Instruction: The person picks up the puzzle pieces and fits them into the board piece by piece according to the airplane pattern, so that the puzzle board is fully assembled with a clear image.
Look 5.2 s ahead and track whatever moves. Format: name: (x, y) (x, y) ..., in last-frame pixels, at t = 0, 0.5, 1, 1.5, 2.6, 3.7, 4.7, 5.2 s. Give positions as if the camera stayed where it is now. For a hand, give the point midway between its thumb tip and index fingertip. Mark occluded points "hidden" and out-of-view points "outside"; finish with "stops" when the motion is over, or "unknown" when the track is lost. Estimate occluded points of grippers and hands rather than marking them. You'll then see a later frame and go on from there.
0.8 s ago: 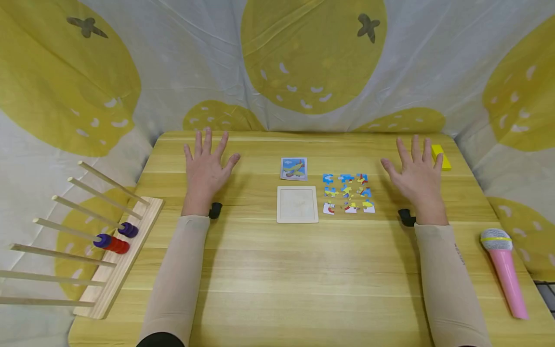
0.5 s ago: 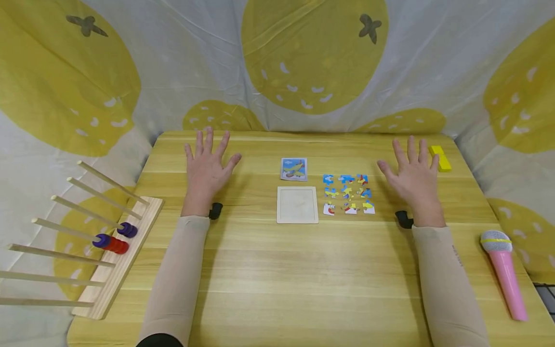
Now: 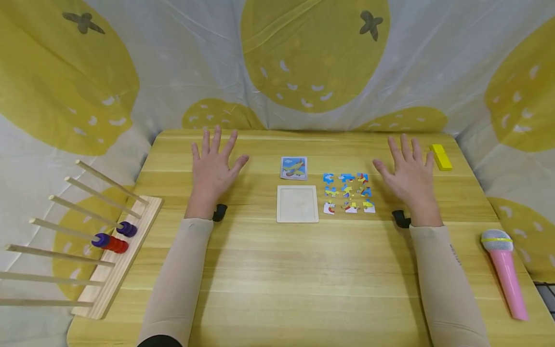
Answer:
blue puzzle piece with cloud: (329, 177) (329, 177) (329, 177) (329, 177) (328, 177) (288, 196) stops
left hand: (236, 144) (252, 159) (271, 185) (275, 203) stops
right hand: (378, 148) (357, 148) (334, 153) (326, 172) (326, 178) (285, 193) (288, 187) (345, 169)

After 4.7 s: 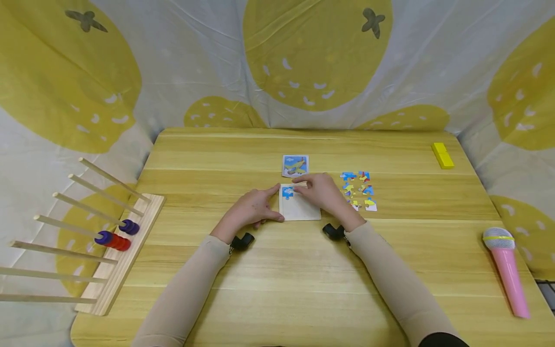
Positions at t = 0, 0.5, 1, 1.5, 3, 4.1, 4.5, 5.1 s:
blue sky puzzle piece: (348, 175) (348, 175) (348, 175) (348, 176) (299, 189) stops
right hand: (289, 185) (347, 167) (347, 174) (346, 176) (296, 190) (291, 192) (298, 187) (362, 173)

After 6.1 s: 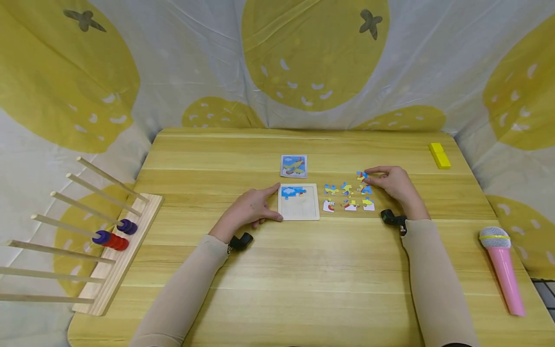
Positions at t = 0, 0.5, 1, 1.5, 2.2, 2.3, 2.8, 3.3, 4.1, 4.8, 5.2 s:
puzzle piece with red airplane tail: (362, 175) (358, 173) (311, 191) stops
puzzle piece with airplane nose: (330, 189) (330, 189) (330, 189) (330, 189) (330, 189) (330, 189) (330, 189) (331, 189) (331, 188) (290, 200) (288, 202)
right hand: (360, 176) (353, 174) (308, 191) (303, 192) (302, 191) (308, 187) (328, 187) (326, 190) (327, 190) (284, 201) (283, 202)

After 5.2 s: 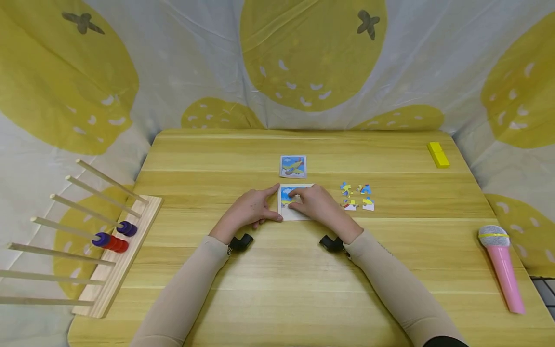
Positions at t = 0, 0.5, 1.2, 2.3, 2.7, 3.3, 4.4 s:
puzzle piece with yellow airplane body: (346, 188) (346, 188) (346, 188) (346, 188) (346, 188) (346, 188) (297, 201)
right hand: (282, 202) (282, 202) (282, 203) (338, 176) (345, 187) (344, 190) (294, 202)

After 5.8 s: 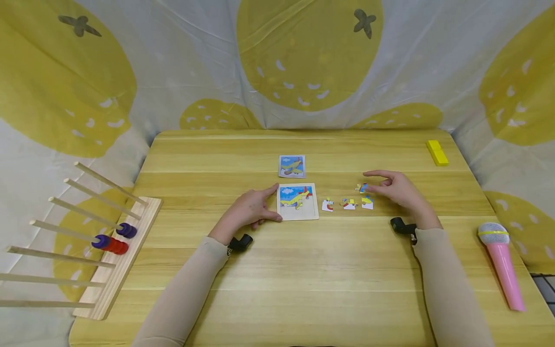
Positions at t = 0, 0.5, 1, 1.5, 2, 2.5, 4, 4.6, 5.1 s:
blue and yellow puzzle piece: (362, 188) (363, 188) (362, 188) (362, 188) (362, 186) (321, 197) (308, 201) stops
right hand: (358, 182) (362, 185) (361, 186) (361, 188) (361, 189) (322, 198) (307, 194) (324, 205) (324, 207)

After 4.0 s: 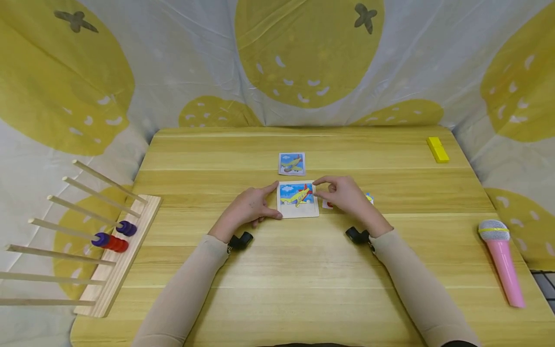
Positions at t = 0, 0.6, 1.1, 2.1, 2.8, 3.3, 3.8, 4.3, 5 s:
white puzzle piece with red mark: (327, 204) (327, 202) (328, 203) (322, 201) (287, 209) stops
right hand: (307, 192) (324, 202) (325, 205) (318, 205) (283, 209) (280, 209) (298, 201) (346, 200) (347, 203)

